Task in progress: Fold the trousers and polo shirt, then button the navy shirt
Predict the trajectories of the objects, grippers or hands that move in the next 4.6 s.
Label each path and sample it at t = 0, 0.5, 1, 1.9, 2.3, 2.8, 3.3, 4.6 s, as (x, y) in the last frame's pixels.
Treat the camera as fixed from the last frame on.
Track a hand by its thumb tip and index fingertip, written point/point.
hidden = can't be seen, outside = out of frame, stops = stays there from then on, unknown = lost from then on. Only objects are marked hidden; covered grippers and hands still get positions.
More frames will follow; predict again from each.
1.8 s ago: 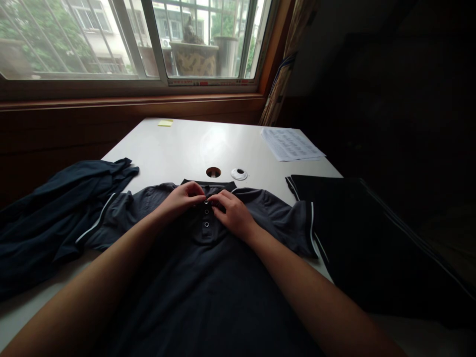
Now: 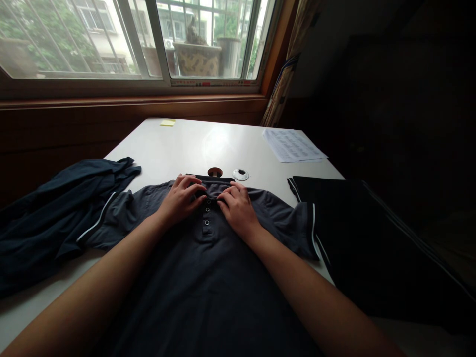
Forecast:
left hand: (204, 197)/(207, 192) (207, 203)/(212, 201) (209, 202)/(209, 202) (207, 197)/(209, 192) (208, 200)/(213, 195) (204, 196)/(209, 194) (204, 196)/(208, 193) (185, 186)/(184, 171)
right hand: (220, 201)/(216, 199) (220, 200)/(214, 200) (219, 201)/(214, 200) (225, 195)/(222, 195) (225, 194)/(222, 195) (227, 194)/(224, 195) (228, 194)/(226, 194) (225, 206)/(220, 192)

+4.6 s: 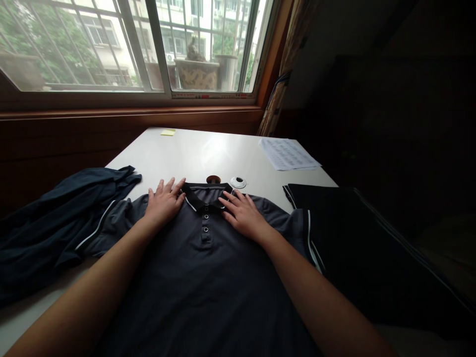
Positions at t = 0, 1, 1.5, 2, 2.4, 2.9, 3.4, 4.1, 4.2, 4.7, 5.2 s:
dark gray polo shirt with white trim: (206, 272) (205, 273) (203, 280) (204, 276) (205, 273) (205, 275) (205, 275) (203, 280) (201, 282) (208, 289) (205, 277)
left hand: (185, 194)/(184, 179) (182, 194)/(177, 183) (195, 199)/(198, 187) (262, 212)/(253, 195) (261, 211)/(261, 195) (268, 218)/(265, 201) (264, 215)/(262, 199) (258, 212)/(258, 199) (259, 219)/(262, 206) (267, 227)/(265, 208) (253, 205)/(256, 201)
right hand: (224, 213)/(219, 199) (278, 222)/(283, 209) (302, 211)/(306, 208) (321, 218)/(324, 208) (320, 216)/(327, 202) (315, 226)/(317, 211) (319, 231)/(311, 215) (316, 231)/(310, 215) (316, 230)/(311, 214) (307, 235)/(305, 216) (278, 258)/(277, 226)

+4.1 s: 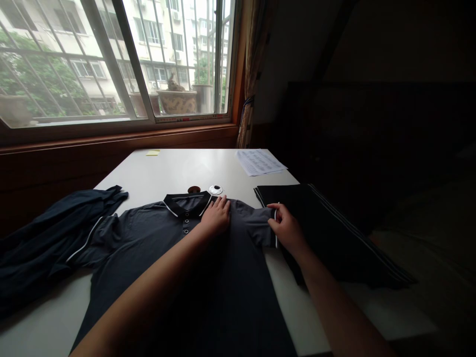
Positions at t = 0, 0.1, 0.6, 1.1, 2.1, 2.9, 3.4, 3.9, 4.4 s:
dark gray polo shirt with white trim: (184, 275) (182, 276) (184, 276) (183, 268) (182, 266) stops
left hand: (230, 212)/(231, 202) (231, 217)/(234, 207) (238, 224)/(237, 209) (225, 207)/(229, 203) (226, 212)/(225, 202) (224, 192)/(226, 191) (236, 200)/(235, 197) (231, 195)/(235, 196) (226, 198)/(230, 199)
right hand: (271, 220)/(268, 208) (271, 219)/(268, 207) (261, 222)/(259, 208) (237, 242)/(234, 217) (257, 252)/(253, 245) (260, 253)/(258, 248) (261, 253)/(260, 249) (262, 252)/(260, 248) (262, 251)/(260, 245)

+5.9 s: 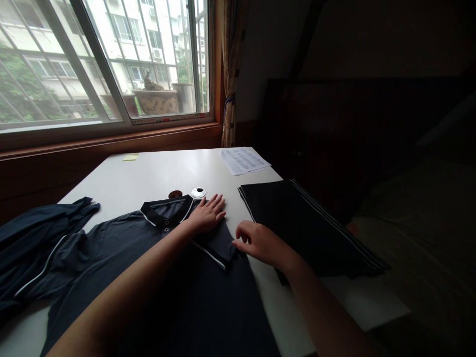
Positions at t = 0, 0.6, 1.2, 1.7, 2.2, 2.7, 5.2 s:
dark gray polo shirt with white trim: (162, 283) (164, 284) (165, 284) (164, 288) (164, 288) (165, 293) (186, 291)
left hand: (224, 214)/(226, 201) (223, 204)/(224, 192) (229, 234)/(235, 218) (224, 228)/(224, 209) (222, 214)/(222, 200) (225, 263)/(227, 238) (79, 246)/(70, 226)
right hand: (235, 245)/(240, 242) (235, 257)/(239, 254) (236, 257)/(247, 262) (238, 261)/(249, 264) (234, 250)/(249, 261) (234, 251)/(249, 259) (207, 235)/(211, 217)

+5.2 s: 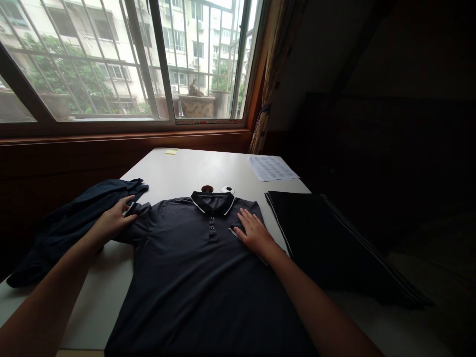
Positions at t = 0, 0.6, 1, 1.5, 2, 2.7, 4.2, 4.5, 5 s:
left hand: (139, 213)/(133, 197) (175, 236)/(190, 218) (149, 261)/(163, 238) (146, 250)/(155, 247) (140, 252)/(150, 243) (135, 257)/(151, 248) (176, 213)/(181, 201) (174, 210)/(182, 200) (173, 209)/(178, 199)
right hand: (235, 228)/(238, 214) (235, 228)/(237, 214) (235, 223)/(235, 212) (181, 209)/(183, 205) (171, 211)/(178, 201) (166, 204)/(170, 195) (183, 237)/(180, 223) (139, 290)/(140, 256) (157, 294)/(148, 271)

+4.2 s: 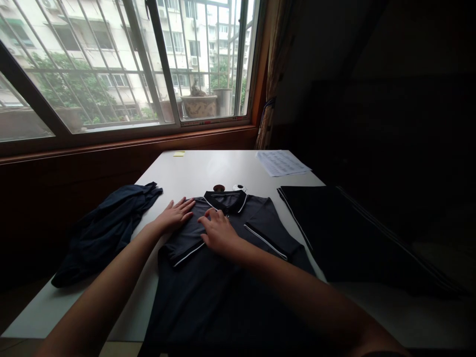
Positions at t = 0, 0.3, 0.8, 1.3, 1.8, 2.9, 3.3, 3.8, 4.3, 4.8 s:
left hand: (192, 214)/(195, 202) (190, 211)/(196, 201) (189, 210)/(192, 200) (201, 220)/(204, 206) (204, 220)/(202, 206) (207, 206)/(200, 196) (207, 210)/(211, 204) (209, 209)/(209, 199) (210, 210)/(207, 198) (205, 209)/(207, 197)
right hand: (202, 236)/(198, 223) (168, 288)/(165, 256) (185, 291)/(174, 270) (190, 310)/(178, 281) (251, 221)/(249, 207) (254, 211)/(263, 200) (253, 210)/(254, 199) (243, 208)/(246, 197) (246, 207)/(252, 196) (250, 205)/(253, 195)

